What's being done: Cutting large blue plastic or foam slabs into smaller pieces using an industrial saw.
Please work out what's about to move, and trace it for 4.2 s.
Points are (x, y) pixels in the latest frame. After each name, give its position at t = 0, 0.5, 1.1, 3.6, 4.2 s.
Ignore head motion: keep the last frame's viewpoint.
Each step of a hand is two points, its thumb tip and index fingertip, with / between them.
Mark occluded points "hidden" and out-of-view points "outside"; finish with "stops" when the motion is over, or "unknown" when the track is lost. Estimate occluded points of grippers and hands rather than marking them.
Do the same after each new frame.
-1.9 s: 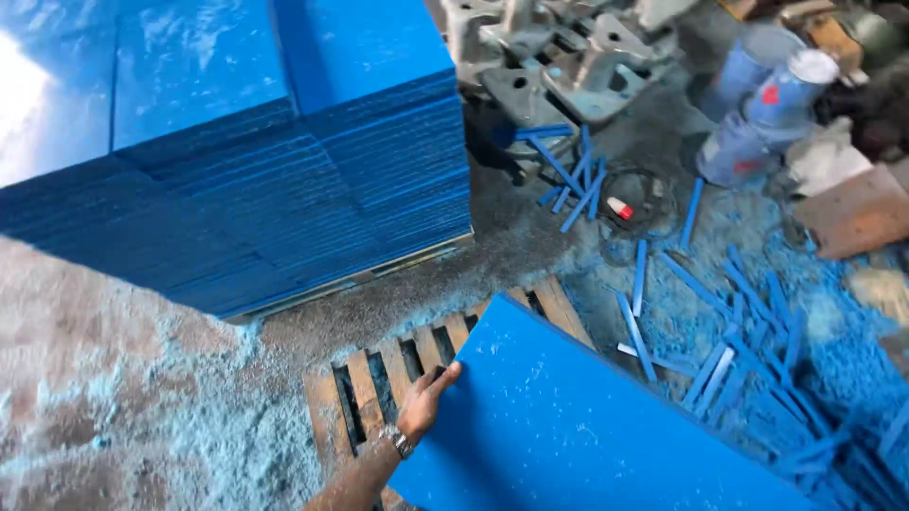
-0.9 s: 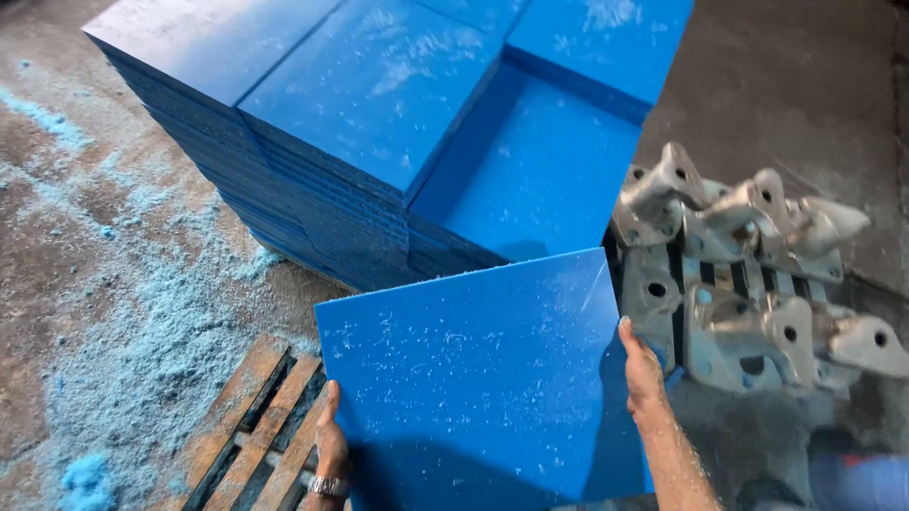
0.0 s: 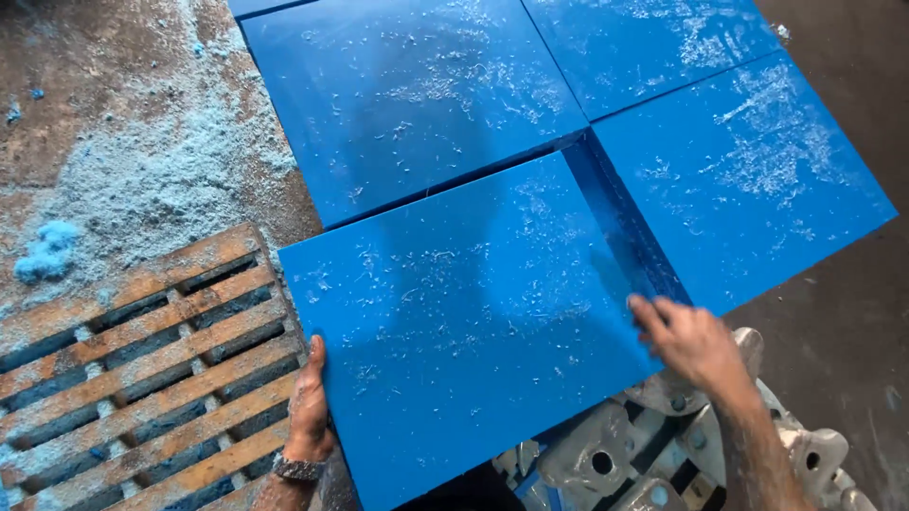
short blue plastic slab: (466, 324) (482, 313) (518, 298) hidden hidden
left hand: (315, 347)/(332, 346) (349, 351)/(349, 335) (397, 334)/(379, 305) outside outside
right hand: (639, 304)/(644, 339) (630, 366)/(611, 401) (617, 359)/(632, 414) outside outside

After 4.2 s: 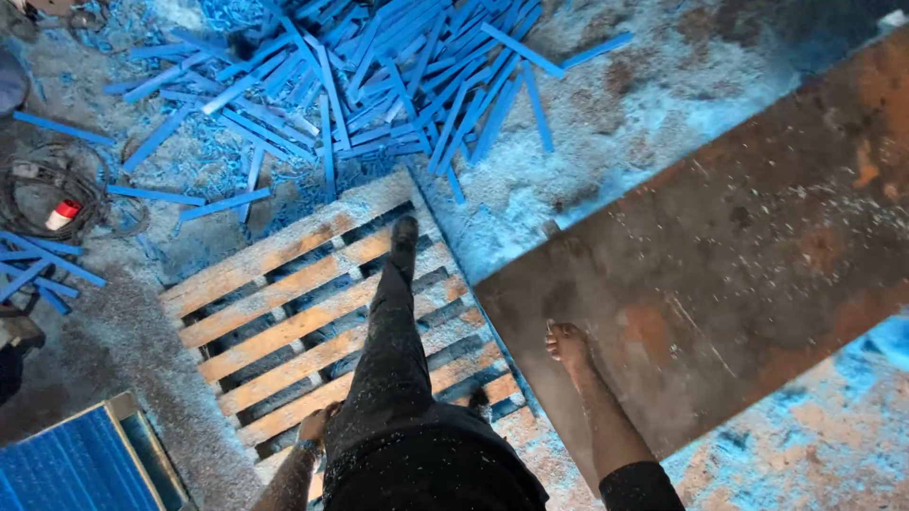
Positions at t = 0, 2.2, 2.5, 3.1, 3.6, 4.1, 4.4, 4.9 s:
left hand: (343, 405)/(343, 398) outside outside outside outside outside outside outside

